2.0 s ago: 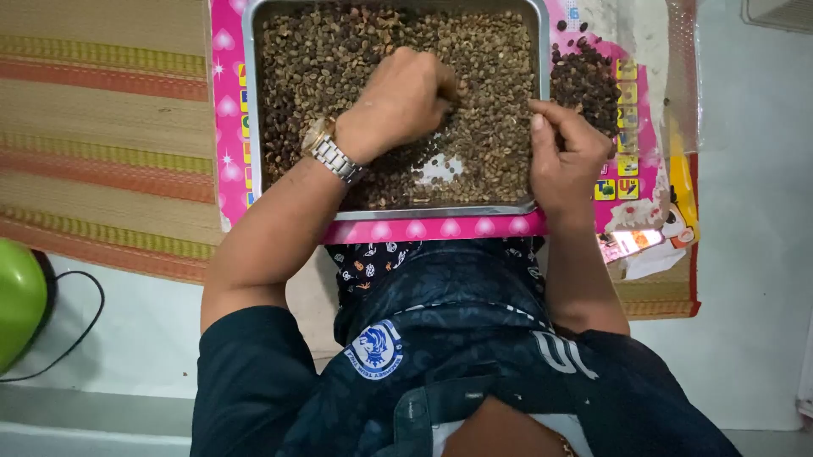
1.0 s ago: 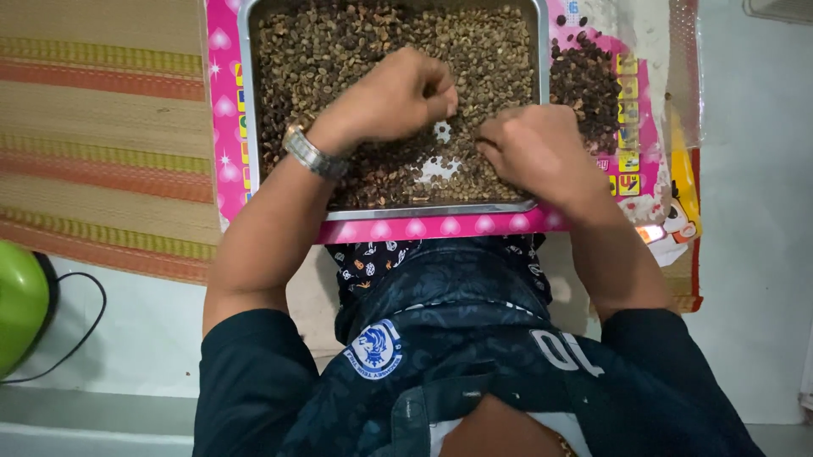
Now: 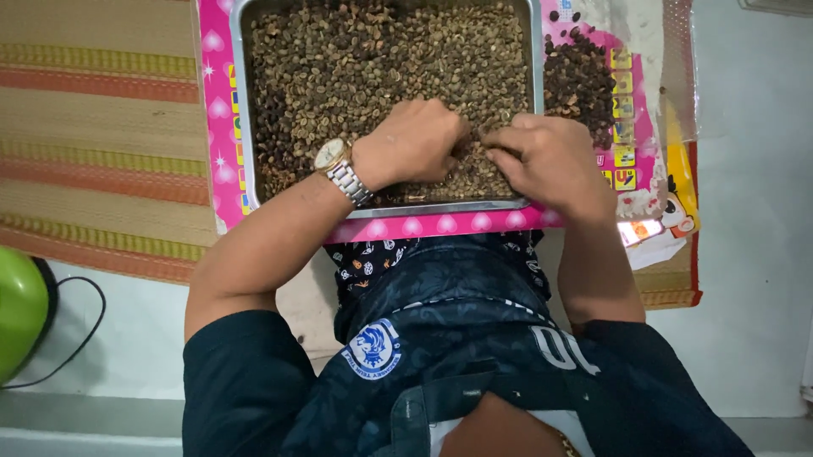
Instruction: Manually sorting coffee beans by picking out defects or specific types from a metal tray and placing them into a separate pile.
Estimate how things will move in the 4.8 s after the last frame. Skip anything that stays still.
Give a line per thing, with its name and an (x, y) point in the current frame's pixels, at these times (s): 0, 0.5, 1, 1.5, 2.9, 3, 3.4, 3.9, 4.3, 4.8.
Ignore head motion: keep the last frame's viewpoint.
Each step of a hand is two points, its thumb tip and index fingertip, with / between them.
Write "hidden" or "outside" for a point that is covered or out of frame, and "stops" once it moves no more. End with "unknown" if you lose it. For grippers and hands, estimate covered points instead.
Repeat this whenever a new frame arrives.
small handful of dark coffee beans: hidden hidden (528, 137) hidden (548, 123) (545, 123) (551, 116) (548, 112) (546, 110) (543, 106)
left hand: (449, 159)/(445, 148) (436, 129)/(444, 140) (461, 132)/(467, 137) (463, 89)/(461, 110) (456, 145)/(458, 147) (459, 145)/(462, 148) (463, 145)/(461, 149) (458, 72)/(459, 99) (467, 101)/(463, 104) (472, 100)/(467, 110)
right hand: (492, 153)/(490, 147) (495, 135)/(491, 128) (525, 121)/(523, 117) (483, 146)/(477, 142) (555, 104)/(538, 105) (553, 107)/(534, 103) (549, 90)/(535, 83) (505, 111)/(499, 98) (495, 125)/(491, 116) (517, 110)/(513, 102)

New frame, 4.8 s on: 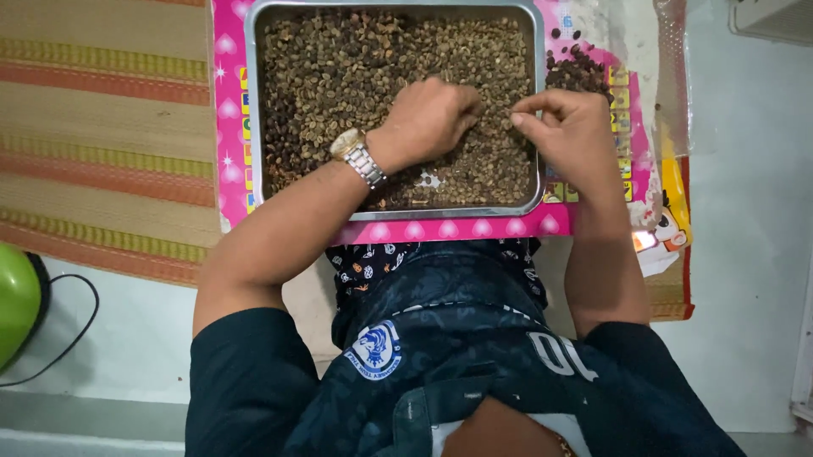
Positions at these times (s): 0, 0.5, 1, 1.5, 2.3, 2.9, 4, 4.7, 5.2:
small handful of dark coffee beans: (542, 116) (562, 109) (581, 102) hidden hidden hidden hidden hidden hidden
small handful of dark coffee beans: (444, 94) (443, 93) (453, 60) hidden hidden hidden hidden hidden hidden
left hand: (473, 109)/(467, 118) (464, 59)/(463, 87) (467, 6)/(489, 47) (673, 22)/(671, 14) (415, 95)/(426, 89) (424, 147)/(440, 148) (425, 118)/(428, 122) (438, 140)/(449, 152) (447, 159)/(454, 164)
right hand: (517, 119)/(513, 111) (502, 129)/(493, 122) (596, 97)/(577, 74) (652, 89)/(644, 74) (450, 171)/(438, 154) (501, 129)/(500, 128) (448, 162)/(447, 156) (534, 106)/(530, 99) (535, 96)/(539, 85)

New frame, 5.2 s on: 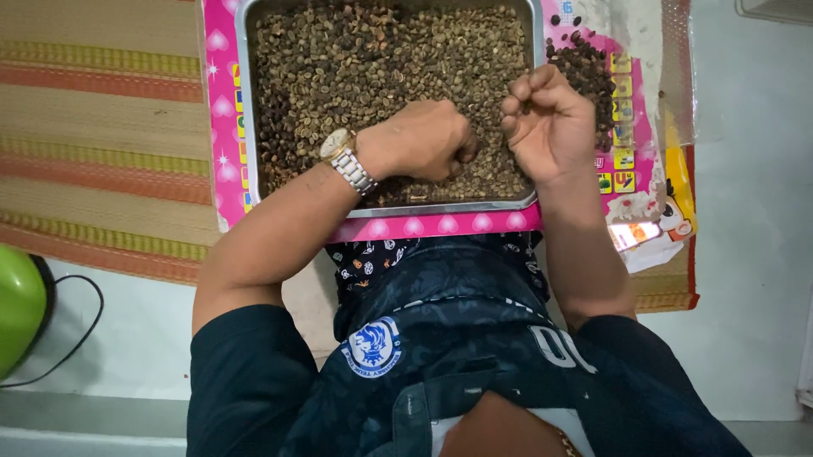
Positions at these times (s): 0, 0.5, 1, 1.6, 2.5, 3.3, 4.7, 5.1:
left hand: (446, 158)/(455, 164) (472, 92)/(456, 107) (461, 130)/(461, 129) (447, 20)/(452, 62) outside (424, 15)/(423, 17) (440, 61)/(443, 52) (438, 58)/(441, 51)
right hand: (537, 93)/(540, 82) (578, 66)/(562, 99) (573, 69)/(552, 109) (666, 52)/(618, 72) (628, 87)/(633, 61) (479, 122)/(478, 115) (472, 126)/(476, 121) (483, 114)/(476, 103)

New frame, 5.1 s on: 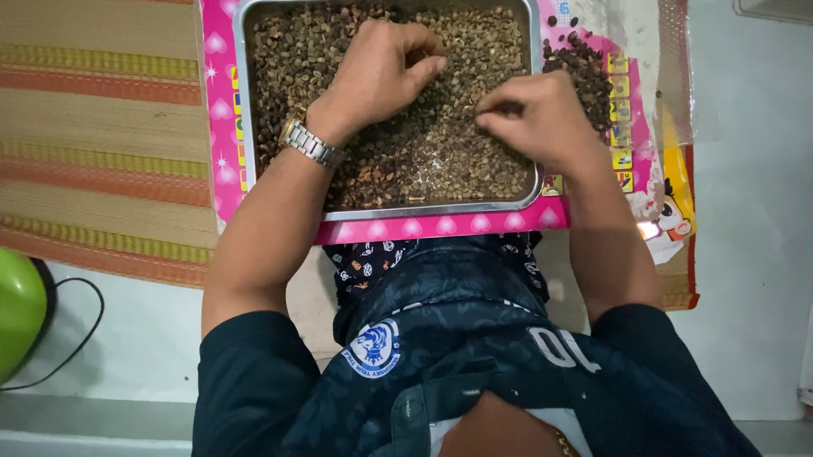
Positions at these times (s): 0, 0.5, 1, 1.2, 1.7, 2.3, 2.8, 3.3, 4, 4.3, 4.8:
left hand: (437, 65)/(440, 57) (462, 129)/(460, 123) (465, 98)/(463, 102) (457, 101)/(449, 109) (422, 99)/(432, 99) (428, 91)/(439, 80) (429, 91)/(438, 80) (430, 91)/(439, 81) (422, 144)/(410, 124) (429, 91)/(433, 92) (364, 155)/(367, 142)
right hand: (483, 118)/(476, 107) (525, 112)/(529, 97) (586, 96)/(587, 81) (580, 101)/(581, 75) (487, 123)/(474, 118) (481, 132)/(475, 125) (481, 129)/(476, 123) (472, 140)/(474, 134) (481, 153)/(469, 137) (492, 139)/(482, 127) (423, 163)/(408, 142)

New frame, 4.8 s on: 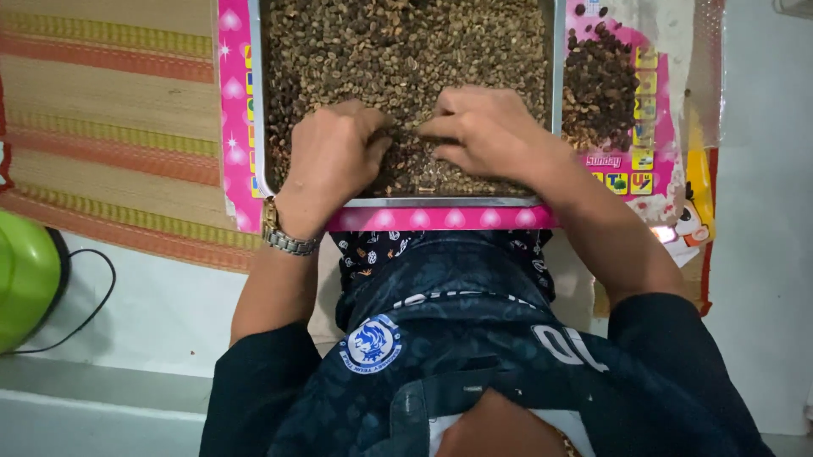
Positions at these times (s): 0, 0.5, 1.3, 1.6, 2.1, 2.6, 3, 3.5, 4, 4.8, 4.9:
small handful of dark coffee beans: hidden hidden hidden (385, 73) hidden hidden hidden hidden hidden (439, 90) (440, 90)
left hand: (378, 140)/(382, 126) (412, 155)/(406, 151) (435, 117)/(442, 123) (412, 33)/(410, 40) (434, 67)/(449, 70) (488, 94)/(487, 89) (435, 91)/(449, 97) (462, 111)/(471, 107) (474, 78)/(458, 91) (469, 65)/(467, 75) (471, 66)/(471, 75)
right hand: (437, 151)/(424, 129) (469, 110)/(466, 104) (505, 89)/(504, 70) (505, 85)/(502, 71) (510, 77)/(506, 63) (512, 78)/(507, 62) (515, 83)/(509, 69) (514, 85)/(507, 73) (511, 86)/(503, 74) (505, 93)/(501, 77) (504, 94)/(499, 79)

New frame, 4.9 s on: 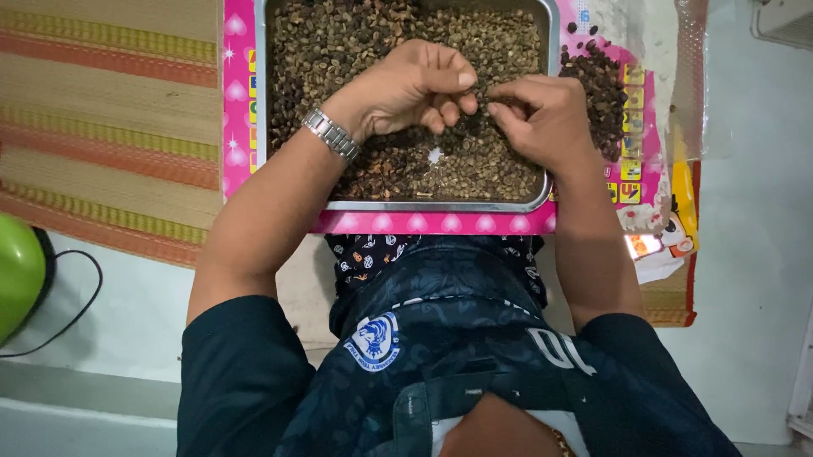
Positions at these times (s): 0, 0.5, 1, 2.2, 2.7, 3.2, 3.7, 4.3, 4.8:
left hand: (469, 78)/(468, 87) (464, 122)/(445, 130) (435, 147)/(448, 148) outside/(557, 34) outside/(583, 11) outside outside (441, 87)/(456, 81) (446, 139)/(444, 129)
right hand: (497, 107)/(493, 93) (499, 106)/(496, 91) (496, 113)/(489, 100) (474, 152)/(467, 143) (498, 131)/(489, 120) (443, 151)/(443, 139) (423, 178)/(415, 158) (503, 101)/(494, 92) (552, 52)/(539, 74)

